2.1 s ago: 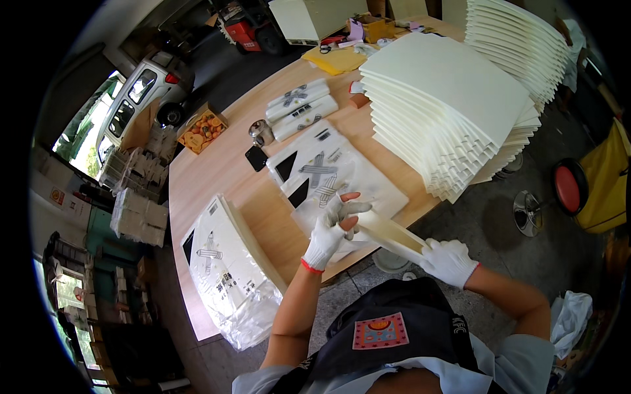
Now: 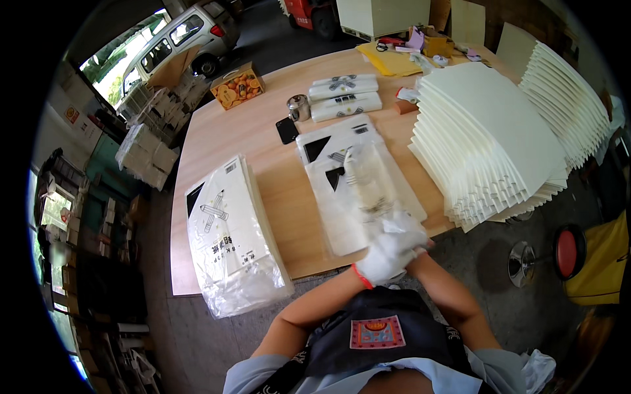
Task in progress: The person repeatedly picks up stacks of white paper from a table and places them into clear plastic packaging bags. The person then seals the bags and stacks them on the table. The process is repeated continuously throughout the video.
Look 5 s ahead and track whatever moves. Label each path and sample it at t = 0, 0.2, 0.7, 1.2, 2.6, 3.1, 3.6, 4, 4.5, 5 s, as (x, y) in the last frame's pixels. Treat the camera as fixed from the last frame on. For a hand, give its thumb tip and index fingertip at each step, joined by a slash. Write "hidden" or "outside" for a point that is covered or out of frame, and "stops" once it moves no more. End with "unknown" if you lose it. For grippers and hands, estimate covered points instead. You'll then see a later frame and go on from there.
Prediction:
stack of white paper: (373, 195) (360, 211) (361, 242) (362, 226) (218, 228) (225, 225) stops
clear printed plastic bag: (369, 195) (358, 211) (361, 241) (360, 228) (216, 236) (226, 233) stops
clear printed plastic bag: (340, 161) (340, 161) (340, 161) (340, 161) (340, 161) (340, 161) (367, 180) (389, 185) (411, 209) (462, 217)
left hand: (404, 245)/(416, 241) (385, 267)/(390, 262) (340, 315)/(329, 315) (317, 276)/(316, 276) (198, 287)/(200, 287) (355, 270)/(352, 270) (367, 211)/(367, 211) (354, 163)/(354, 152) (377, 195)/(382, 175) (446, 187)/(449, 166)
right hand: (380, 244)/(380, 226) (398, 251)/(406, 233) (419, 303)/(411, 278) (416, 276)/(411, 268) (259, 245)/(267, 246) (383, 274)/(382, 270) (385, 232)/(380, 234) (392, 223)/(397, 234) (374, 218)/(371, 209) (527, 197)/(533, 182)

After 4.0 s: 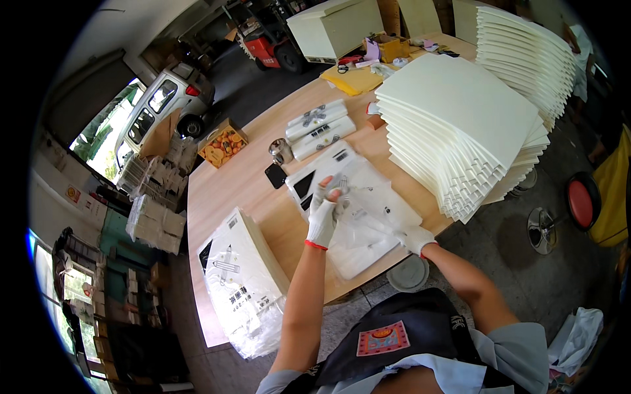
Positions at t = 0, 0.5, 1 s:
clear printed plastic bag: (357, 207) (382, 223) (424, 228)
left hand: (336, 191)/(334, 180) (364, 215)/(364, 195) (421, 190)/(420, 168)
right hand: (393, 235)/(403, 244) (368, 236)/(364, 229) (510, 170)/(512, 151)

